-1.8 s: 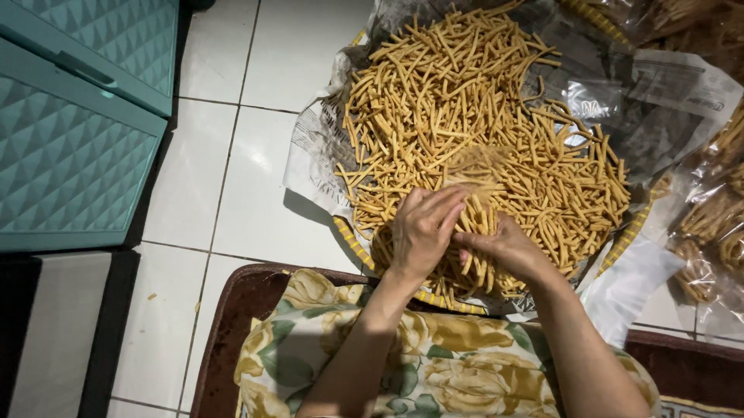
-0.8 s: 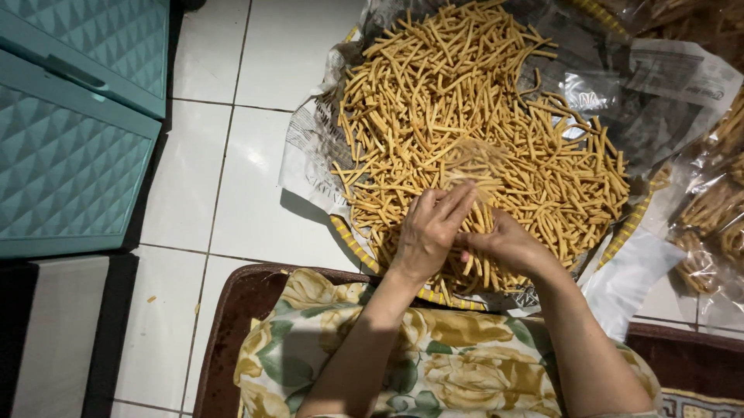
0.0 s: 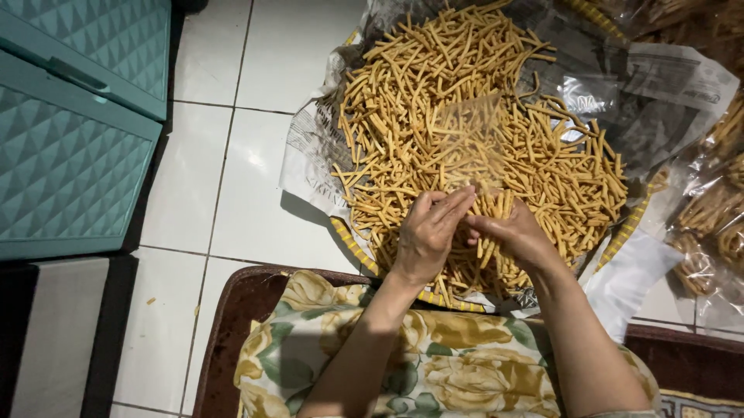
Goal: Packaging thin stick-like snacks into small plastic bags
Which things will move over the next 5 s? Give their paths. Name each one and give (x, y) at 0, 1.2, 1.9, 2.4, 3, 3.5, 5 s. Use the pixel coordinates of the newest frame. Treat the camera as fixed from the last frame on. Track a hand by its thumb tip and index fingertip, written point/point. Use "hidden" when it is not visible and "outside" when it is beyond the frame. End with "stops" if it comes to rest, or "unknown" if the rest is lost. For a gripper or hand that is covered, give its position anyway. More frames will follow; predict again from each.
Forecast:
clear plastic bag of snack sticks: (480, 186) (475, 188) (474, 176) (471, 155) (440, 151) (443, 174) (501, 232)
left hand: (458, 210)/(470, 198) (482, 226)/(494, 219) (477, 225)/(493, 217) (480, 204)/(504, 192) (453, 192)/(470, 175) (430, 176)/(438, 154) (487, 282)/(497, 220)
right hand: (472, 226)/(470, 213) (470, 235)/(475, 188) (471, 242)/(492, 157) (481, 219)/(475, 141) (452, 202)/(466, 138) (462, 145)/(450, 143) (559, 228)/(534, 221)

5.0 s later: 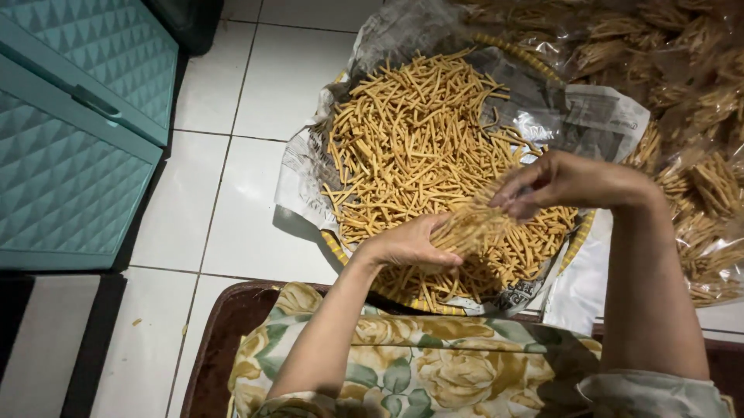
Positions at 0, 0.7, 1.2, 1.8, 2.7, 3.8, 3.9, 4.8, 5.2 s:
clear plastic bag of snack sticks: (471, 225) (473, 221) (454, 237) (445, 233) (455, 195) (369, 151) (368, 148) (386, 148) (388, 147)
left hand: (461, 266)/(468, 220) (465, 255)/(477, 214) (472, 254)/(477, 218) (464, 250)/(470, 219) (445, 254)/(457, 233) (369, 175)/(400, 159) (371, 172)/(397, 157) (385, 180)/(414, 161) (388, 180)/(415, 163)
right hand: (516, 216)/(497, 213) (501, 166)/(494, 172) (453, 214)/(444, 219) (462, 221)/(460, 217) (561, 81)/(545, 116) (455, 226)/(464, 212) (450, 232)/(458, 213) (482, 203)/(477, 198) (481, 208)/(481, 205)

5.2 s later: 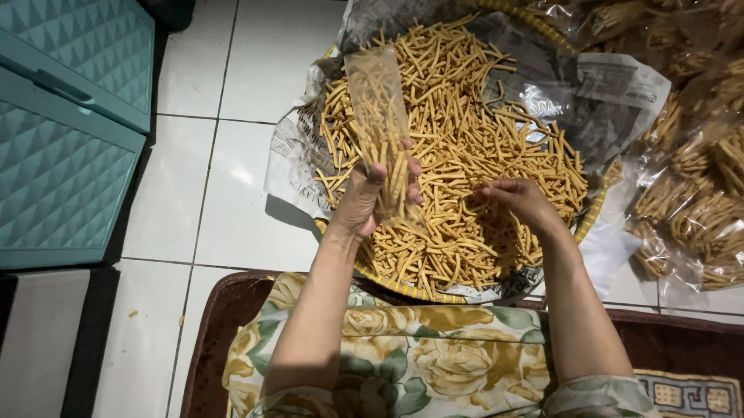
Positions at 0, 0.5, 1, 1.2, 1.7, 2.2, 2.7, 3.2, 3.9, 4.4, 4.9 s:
clear plastic bag of snack sticks: (381, 130) (385, 133) (384, 133) (385, 132) (393, 134) (393, 136) (391, 137) (392, 137) (465, 187) (469, 195) (463, 222)
thin yellow snack stick: hidden hidden hidden hidden hidden hidden hidden hidden (580, 127) (553, 171) (495, 213)
left hand: (381, 168)/(412, 147) (380, 168)/(415, 146) (383, 171)/(412, 150) (383, 171)/(412, 150) (388, 172)/(417, 153) (387, 170)/(416, 153) (386, 171)/(415, 153) (387, 170)/(417, 153) (451, 231)/(458, 191) (454, 243)/(456, 201) (454, 254)/(461, 216)
right hand: (484, 192)/(485, 188) (515, 181)/(518, 164) (490, 191)/(493, 182) (488, 184)/(493, 180) (466, 194)/(467, 185) (478, 184)/(479, 180) (486, 183)/(488, 181) (488, 196)/(486, 192) (607, 142)/(613, 126) (562, 179)/(559, 164) (511, 209)/(501, 205)

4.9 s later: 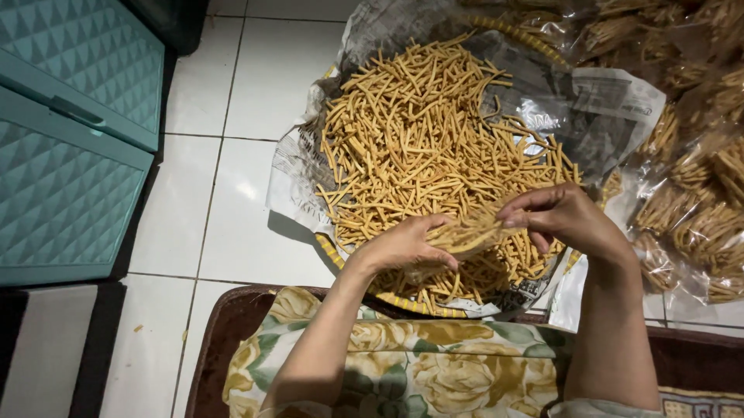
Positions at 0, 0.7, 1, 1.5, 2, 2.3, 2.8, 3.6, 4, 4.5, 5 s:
clear plastic bag of snack sticks: (463, 237) (452, 240) (449, 231) (465, 215) (461, 176) (446, 167) (437, 162) (480, 211) (485, 219) stops
long yellow snack stick: hidden hidden hidden hidden hidden hidden hidden (601, 175) (576, 180) (542, 200) (546, 198)
left hand: (454, 268)/(461, 230) (460, 248)/(458, 231) (452, 229)/(456, 221) (450, 278)/(464, 201) (450, 243)/(448, 191) (448, 236)/(429, 178) (440, 235)/(428, 178) (455, 263)/(461, 216) (451, 269)/(458, 220) stops
right hand: (509, 223)/(500, 220) (485, 223)/(469, 218) (501, 188)/(463, 197) (510, 193)/(506, 192) (547, 177)/(545, 175) (520, 213)/(530, 209) (524, 224)/(533, 217) (621, 169)/(625, 174) (576, 180)/(571, 180) (535, 211)/(529, 212) (560, 194)/(538, 195)

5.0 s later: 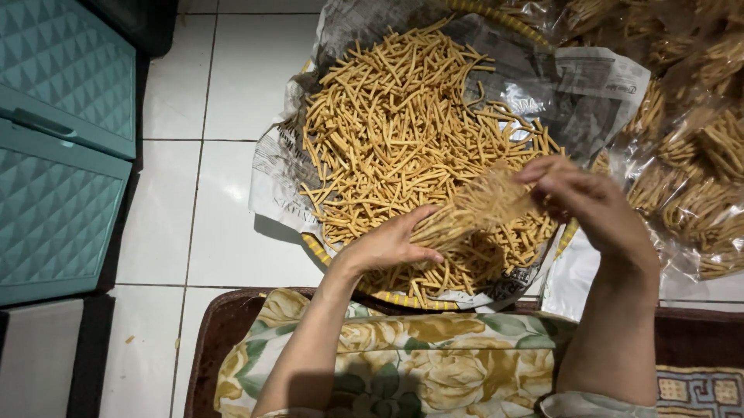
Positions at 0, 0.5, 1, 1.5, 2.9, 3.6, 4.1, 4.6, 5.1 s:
clear plastic bag of snack sticks: (471, 211) (471, 211) (455, 221) (451, 218) (455, 231) (359, 149) (355, 137) (361, 137) (381, 150)
long yellow snack stick: (529, 186) (569, 155) (484, 198) hidden hidden hidden hidden hidden hidden
thin yellow snack stick: hidden hidden hidden hidden hidden hidden hidden (466, 188) (486, 188)
left hand: (440, 262)/(444, 213) (441, 264)/(444, 207) (445, 267)/(447, 213) (443, 244)/(448, 214) (442, 267)/(448, 238) (375, 166)/(378, 156) (383, 176)/(380, 150) (383, 181)/(376, 158) (398, 189)/(390, 167)
right hand: (542, 180)/(520, 183) (576, 151)/(585, 138) (492, 191)/(486, 193) (487, 217)/(479, 215) (497, 202)/(498, 215) (503, 197)/(504, 195) (483, 196)/(486, 184) (464, 192)/(465, 188) (489, 169)/(494, 159)

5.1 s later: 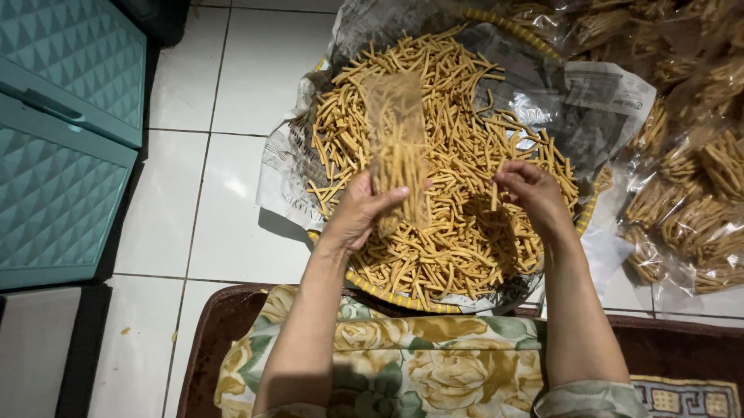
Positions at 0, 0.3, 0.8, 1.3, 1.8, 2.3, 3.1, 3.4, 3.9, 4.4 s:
clear plastic bag of snack sticks: (398, 151) (448, 186) (471, 203) (446, 216) (455, 214) (443, 220) (450, 202) (398, 172) (385, 158) (406, 168)
thin yellow snack stick: (494, 194) (564, 149) (510, 175) hidden hidden hidden hidden hidden hidden hidden
left hand: (413, 190)/(405, 169) (450, 239)/(445, 201) (453, 259)/(452, 211) (440, 240)/(445, 197) (452, 250)/(449, 206) (438, 253)/(446, 209) (454, 240)/(453, 208) (407, 197)/(408, 177) (399, 199)/(399, 160) (417, 208)/(416, 173)
right hand: (498, 176)/(503, 166) (562, 150)/(578, 131) (520, 176)/(526, 167) (470, 204)/(455, 195) (503, 175)/(463, 188) (456, 212)/(445, 196) (545, 154)/(545, 148) (508, 178)/(506, 156) (489, 192)/(487, 184) (516, 179)/(520, 170)

